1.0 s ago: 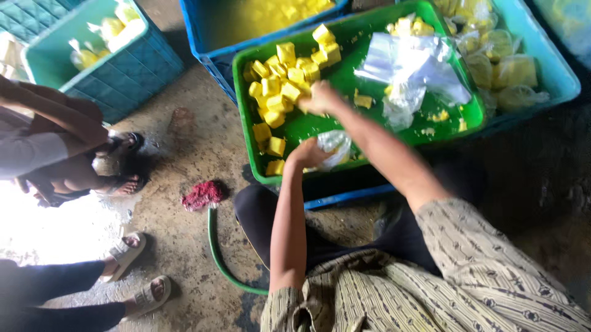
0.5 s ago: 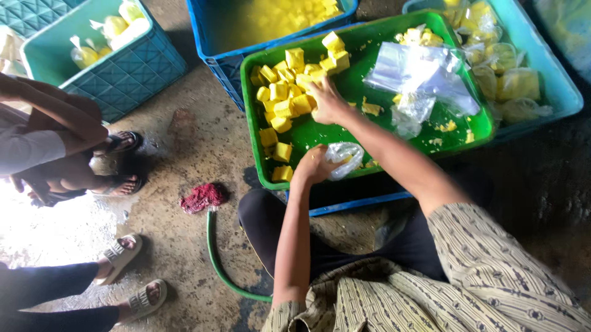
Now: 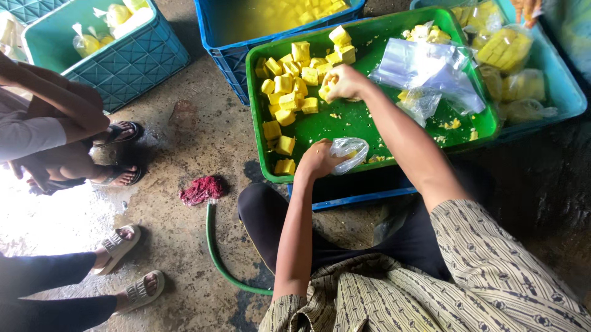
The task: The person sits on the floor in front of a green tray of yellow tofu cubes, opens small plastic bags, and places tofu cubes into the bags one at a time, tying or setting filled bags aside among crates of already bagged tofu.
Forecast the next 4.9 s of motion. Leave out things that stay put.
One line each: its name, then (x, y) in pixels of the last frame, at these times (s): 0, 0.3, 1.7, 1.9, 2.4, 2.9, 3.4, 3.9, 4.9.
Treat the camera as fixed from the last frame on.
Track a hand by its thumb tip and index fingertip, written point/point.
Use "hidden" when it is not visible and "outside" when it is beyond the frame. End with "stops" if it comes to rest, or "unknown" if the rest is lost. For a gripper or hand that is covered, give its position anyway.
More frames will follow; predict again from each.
small clear plastic bag: (348, 154) (348, 153) (352, 153) (353, 154) (358, 152) (341, 155) (349, 166) (363, 167) (361, 162)
handful of yellow tofu cubes: (328, 88) (314, 78) (335, 105) (337, 107) (354, 112) (363, 166) (349, 170) (361, 166) hidden
yellow tofu cube: (346, 54) (346, 54) (346, 54) (346, 54) (346, 54) (346, 54) (346, 54) (354, 56) (364, 169)
left hand: (354, 157)/(344, 146) (355, 155)/(341, 143) (358, 155)/(341, 138) (358, 156)/(340, 136) (361, 155)/(336, 141) (335, 157)/(333, 157) (344, 164)/(335, 151) (357, 172)/(351, 162) (360, 156)/(362, 141)
right hand: (315, 103)/(310, 86) (303, 93)/(299, 75) (324, 121)/(323, 92) (357, 125)/(317, 109) (359, 130)/(338, 107) (375, 160)/(355, 148) (354, 180)/(358, 164) (346, 53)/(353, 31) (366, 163)/(377, 154)

